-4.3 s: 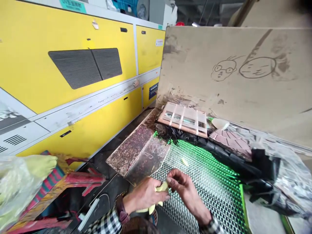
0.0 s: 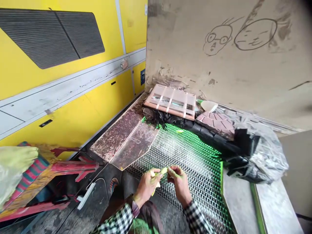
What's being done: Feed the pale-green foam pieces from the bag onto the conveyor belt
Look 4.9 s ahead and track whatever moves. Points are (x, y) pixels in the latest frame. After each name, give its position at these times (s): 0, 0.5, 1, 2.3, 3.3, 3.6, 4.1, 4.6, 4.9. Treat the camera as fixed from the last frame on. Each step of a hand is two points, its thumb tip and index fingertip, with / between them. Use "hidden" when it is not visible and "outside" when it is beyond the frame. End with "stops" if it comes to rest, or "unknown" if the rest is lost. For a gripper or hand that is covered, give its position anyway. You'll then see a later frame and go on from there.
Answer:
bunch of pale-green foam pieces: (155, 179) (158, 173) (156, 183) (158, 187) (148, 182) (147, 183) (154, 181) (156, 174) (157, 173)
pale-green foam piece: (164, 171) (178, 169) (181, 154) hidden hidden hidden hidden hidden hidden
pale-green foam piece: hidden hidden hidden hidden hidden (159, 181) (176, 153) stops
pale-green foam piece: hidden hidden hidden hidden hidden hidden hidden (174, 174) (176, 164)
left hand: (163, 173)/(162, 174) (161, 171)/(159, 175) (163, 181)/(160, 186) (164, 175)/(163, 181) (151, 170)/(154, 175) (151, 169)/(153, 176) (155, 170)/(156, 168) (156, 167)/(156, 165) (160, 169)/(160, 165)
right hand: (170, 167)/(171, 171) (181, 167)/(181, 169) (169, 170)/(168, 174) (167, 178)/(166, 179) (155, 183)/(155, 184) (167, 177)/(166, 179) (158, 188)/(157, 188) (173, 176)/(174, 175) (166, 175)/(165, 176)

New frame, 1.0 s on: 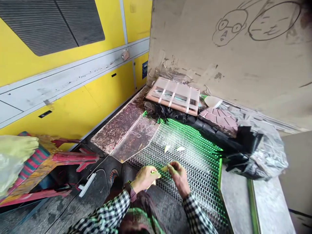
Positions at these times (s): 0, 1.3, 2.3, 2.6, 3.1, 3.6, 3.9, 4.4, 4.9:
bunch of pale-green foam pieces: (154, 176) (156, 180) (147, 175) (145, 176) (153, 174) (154, 168) (156, 166) stops
pale-green foam piece: hidden hidden hidden (158, 175) (177, 147) (177, 147) (177, 147) (177, 147) hidden
pale-green foam piece: hidden hidden hidden hidden hidden (172, 168) (175, 159) stops
pale-green foam piece: hidden hidden hidden hidden hidden hidden (163, 168) (168, 173) (178, 163)
pale-green foam piece: hidden hidden hidden hidden hidden hidden hidden (163, 164) (167, 152)
left hand: (161, 174)/(158, 180) (163, 169)/(161, 174) (150, 164)/(152, 169) (150, 163)/(152, 169) (154, 164)/(154, 162) (155, 161)/(155, 159) (159, 163)/(159, 160) (160, 166)/(159, 166) (160, 161)/(162, 159)
right hand: (167, 164)/(167, 168) (165, 172)/(165, 173) (153, 176)/(153, 177) (165, 171)/(165, 172) (156, 181)/(155, 181) (171, 170)/(172, 169) (165, 169)/(163, 170) (172, 169)/(173, 177) (161, 172)/(160, 171)

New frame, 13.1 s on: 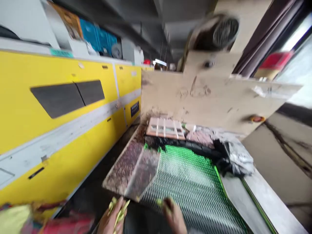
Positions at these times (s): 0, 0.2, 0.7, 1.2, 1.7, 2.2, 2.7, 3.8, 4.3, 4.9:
bunch of pale-green foam pieces: (118, 213) (155, 220) (177, 220) (164, 204) (167, 196) (176, 193) (173, 190) (175, 203) (176, 201) (173, 200)
pale-green foam piece: (160, 203) (176, 198) (176, 171) (176, 171) (176, 171) hidden hidden hidden hidden hidden
pale-green foam piece: hidden hidden hidden (175, 185) (179, 161) (179, 161) (179, 161) hidden hidden hidden
pale-green foam piece: hidden hidden hidden hidden hidden hidden (184, 188) (183, 159) (183, 159) hidden
pale-green foam piece: hidden hidden hidden hidden hidden hidden hidden (183, 187) (181, 171) (181, 171)
left hand: (132, 201)/(130, 203) (161, 210)/(158, 217) (182, 220)/(180, 226) (168, 198)/(164, 205) (171, 192)/(167, 197) (180, 185)/(177, 192) (177, 183)/(174, 188) (180, 199)/(176, 195) (181, 196)/(179, 195) (179, 193)/(176, 198)
right hand: (164, 196)/(164, 200) (181, 198)/(180, 200) (181, 209)/(180, 209) (176, 184)/(177, 186) (181, 189)/(180, 192) (186, 193)/(184, 197) (186, 186)/(186, 193) (185, 186)/(185, 189) (181, 189)/(181, 195) (182, 188)/(180, 191)

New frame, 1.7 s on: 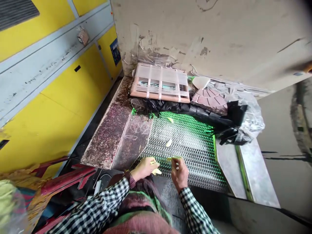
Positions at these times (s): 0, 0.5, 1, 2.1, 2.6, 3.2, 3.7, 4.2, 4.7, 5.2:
bunch of pale-green foam pieces: (156, 169) (166, 167) (162, 164) (163, 173) (165, 172) (162, 172) (159, 172) (160, 175) (160, 172) (160, 164)
pale-green foam piece: hidden hidden (175, 160) (178, 128) (178, 128) hidden hidden hidden hidden hidden
pale-green foam piece: hidden hidden hidden (173, 160) (174, 143) (174, 143) (174, 143) hidden hidden hidden
pale-green foam piece: hidden hidden hidden hidden hidden (167, 164) (172, 158) (174, 142) stops
pale-green foam piece: hidden hidden hidden hidden hidden hidden hidden (172, 160) (174, 142) (174, 142)
pale-green foam piece: hidden hidden hidden hidden hidden hidden hidden hidden (176, 156) (173, 147)
left hand: (160, 165)/(155, 169) (171, 161)/(166, 164) (167, 158)/(163, 160) (169, 170)/(165, 165) (170, 168)/(168, 165) (169, 166)/(165, 168) (163, 166)/(161, 169) (164, 169)/(163, 167) (164, 164)/(161, 165) (165, 158)/(162, 162)
right hand: (171, 161)/(169, 162) (177, 168)/(173, 170) (177, 159)/(176, 163) (176, 158)/(175, 159) (172, 164)/(171, 166) (172, 162)/(170, 162) (174, 165)/(171, 162) (174, 165)/(171, 162) (174, 159)/(171, 160) (170, 168)/(168, 168)

